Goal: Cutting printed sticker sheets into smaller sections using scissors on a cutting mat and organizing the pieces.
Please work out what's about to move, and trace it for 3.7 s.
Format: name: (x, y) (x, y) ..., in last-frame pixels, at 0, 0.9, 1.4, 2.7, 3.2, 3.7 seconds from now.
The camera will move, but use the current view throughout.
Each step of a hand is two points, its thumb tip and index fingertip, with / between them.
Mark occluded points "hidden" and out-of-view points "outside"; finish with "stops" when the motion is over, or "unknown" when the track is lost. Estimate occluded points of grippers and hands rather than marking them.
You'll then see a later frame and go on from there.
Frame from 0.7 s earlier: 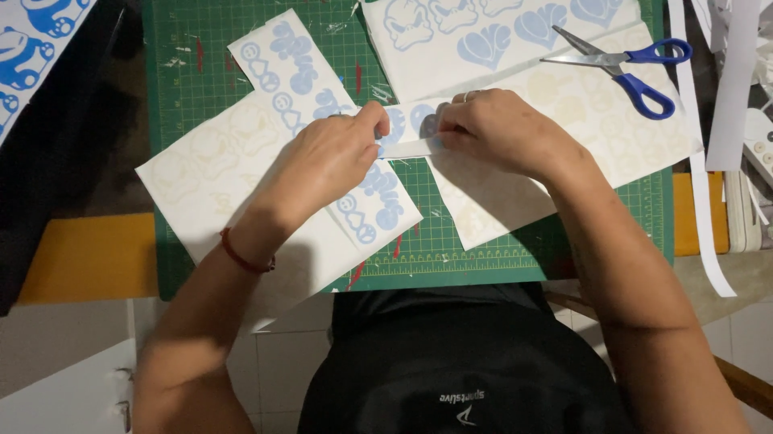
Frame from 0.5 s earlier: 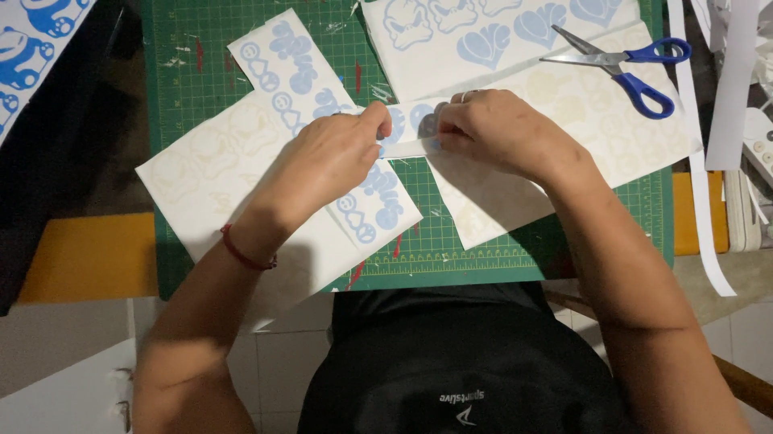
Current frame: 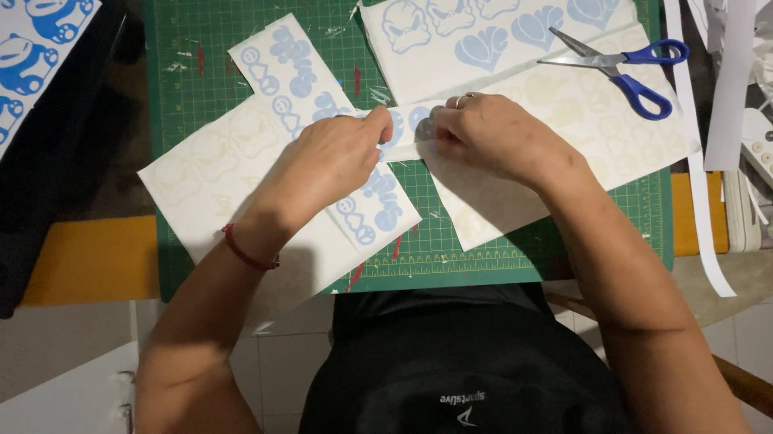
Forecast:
left hand: (367, 151)/(370, 143) (369, 151)/(369, 147) (367, 155)/(365, 149) (369, 198)/(369, 169) (364, 216)/(361, 186) (332, 296)/(342, 263)
right hand: (438, 142)/(450, 140) (439, 143)/(449, 143) (441, 147)/(461, 143) (425, 203)/(428, 152) (438, 197)/(445, 144) (439, 203)/(434, 147)

